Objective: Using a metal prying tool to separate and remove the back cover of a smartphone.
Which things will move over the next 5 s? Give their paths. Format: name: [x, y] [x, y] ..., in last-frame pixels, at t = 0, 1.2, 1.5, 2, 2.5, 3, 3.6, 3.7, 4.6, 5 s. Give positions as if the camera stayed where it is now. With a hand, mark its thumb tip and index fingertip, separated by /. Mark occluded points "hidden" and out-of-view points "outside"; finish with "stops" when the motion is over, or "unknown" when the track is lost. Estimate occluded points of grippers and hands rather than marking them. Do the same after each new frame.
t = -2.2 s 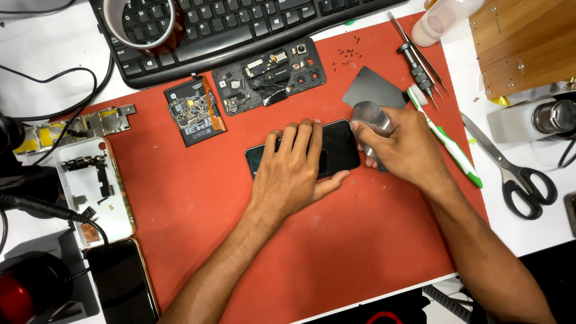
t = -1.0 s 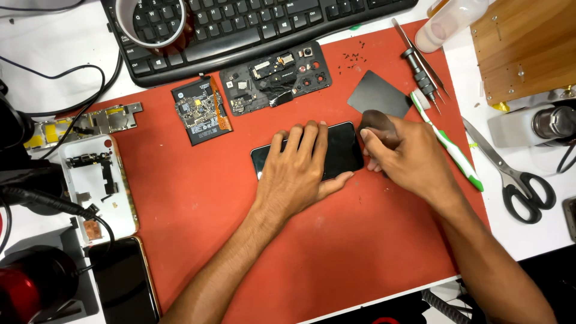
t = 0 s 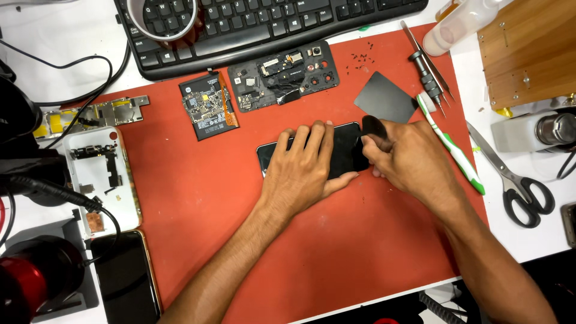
flat metal prying tool: [378, 137] [408, 143] [383, 126] [383, 128] [383, 129] [377, 133] [382, 159] [381, 160] [399, 123] [384, 128]
left hand: [356, 175]/[330, 128] [359, 172]/[327, 123] [356, 175]/[331, 128] [356, 176]/[331, 128] [356, 176]/[331, 128] [356, 175]/[330, 127] [355, 176]/[331, 128] [355, 176]/[331, 128] [348, 173]/[329, 123] [355, 157]/[314, 108]
right hand: [364, 141]/[373, 161] [393, 139]/[394, 164] [363, 127]/[371, 141] [365, 129]/[367, 137] [366, 130]/[368, 139] [359, 135]/[371, 153] [370, 168]/[382, 186] [370, 170]/[381, 187] [379, 123]/[374, 123] [352, 142]/[362, 131]

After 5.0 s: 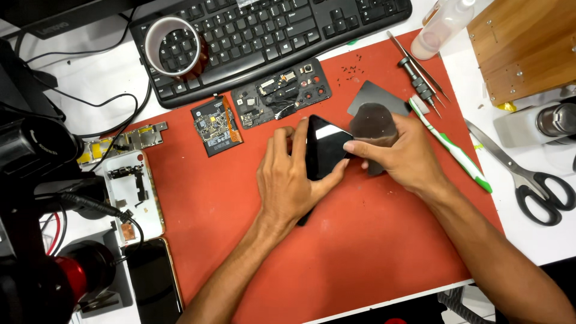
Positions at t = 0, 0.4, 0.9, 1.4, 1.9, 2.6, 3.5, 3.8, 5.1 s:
black smartphone: [314, 167] [313, 170] [330, 172] [332, 163] [332, 162] [333, 162] [330, 163] stops
flat metal prying tool: [374, 133] [363, 115] [368, 103] [364, 112] [352, 115] [352, 115] [347, 128] [351, 142] [375, 189]
left hand: [347, 162]/[305, 121] [338, 217]/[320, 116] [334, 236]/[333, 134] [349, 219]/[326, 128] [354, 218]/[326, 128] stops
right hand: [345, 149]/[354, 138] [341, 133]/[349, 121] [344, 116]/[348, 113] [345, 108]/[348, 110] [333, 109]/[340, 120] [332, 110]/[340, 124] [339, 129]/[359, 142] [345, 143]/[349, 152] [368, 192]/[384, 208]

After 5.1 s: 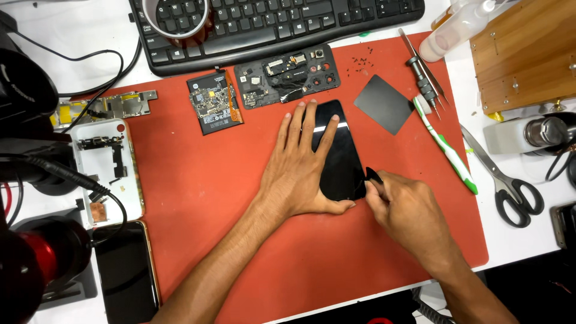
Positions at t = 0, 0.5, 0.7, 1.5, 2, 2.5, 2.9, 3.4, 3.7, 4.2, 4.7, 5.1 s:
flat metal prying tool: [376, 183] [378, 180] [380, 180] [360, 107] [355, 105] [357, 128] [368, 160] [379, 185] [378, 187] [374, 174] [357, 129] [348, 104]
right hand: [369, 185]/[385, 202] [370, 181]/[392, 200] [371, 181]/[393, 199] [342, 102]/[349, 111] [345, 103]/[348, 112] [350, 130]/[351, 124] [366, 163]/[388, 175] [371, 190]/[386, 203] [371, 189]/[389, 205] [366, 173]/[384, 193] [352, 130]/[371, 148] [341, 104]/[362, 120]

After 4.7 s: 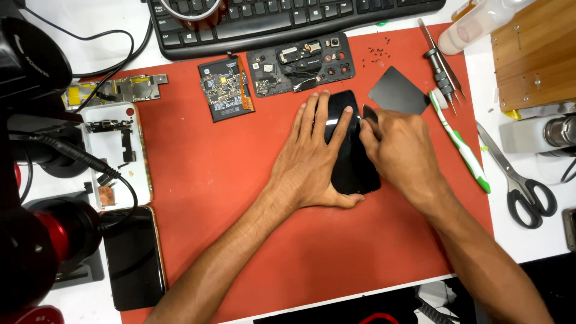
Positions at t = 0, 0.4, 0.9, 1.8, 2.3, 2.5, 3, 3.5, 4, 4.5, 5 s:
flat metal prying tool: [371, 121] [363, 94] [377, 137] [377, 134] [374, 129] [363, 98] [392, 96] [401, 96] [379, 99] [378, 100] [361, 96]
right hand: [366, 121]/[385, 140] [356, 94]/[376, 112] [375, 136]/[395, 156] [372, 136]/[401, 156] [368, 130]/[387, 150] [359, 97]/[377, 119] [376, 90]/[375, 100] [381, 96]/[373, 107] [360, 89]/[367, 104] [360, 90]/[363, 106] [359, 97]/[373, 111]

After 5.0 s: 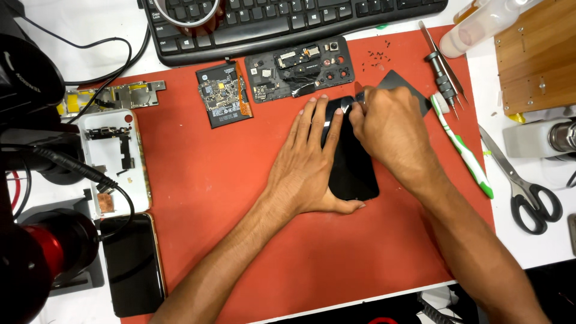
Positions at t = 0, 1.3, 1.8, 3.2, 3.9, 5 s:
black smartphone: [346, 149] [345, 145] [346, 146] [310, 146] stops
flat metal prying tool: [362, 101] [396, 177] [408, 135] [401, 136] [382, 125] [373, 131]
left hand: [360, 206]/[340, 111] [370, 204]/[338, 106] [341, 210]/[372, 142] [350, 172]/[328, 120] [348, 164]/[327, 115] [351, 163]/[323, 118]
right hand: [359, 102]/[374, 116] [386, 180]/[413, 201] [392, 126]/[389, 141] [386, 125]/[384, 133] [365, 122]/[370, 137] [364, 137]/[373, 149]

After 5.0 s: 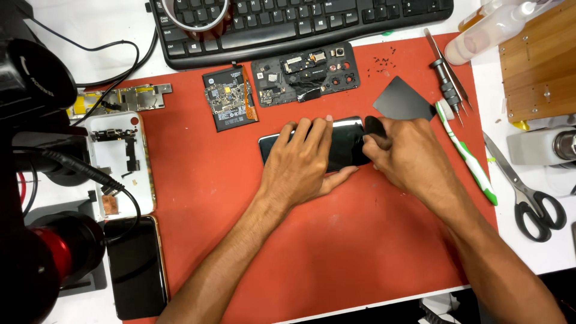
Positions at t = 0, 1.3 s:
flat metal prying tool: [377, 134] [377, 122]
right hand: [368, 140]/[377, 152] [360, 124]/[366, 134]

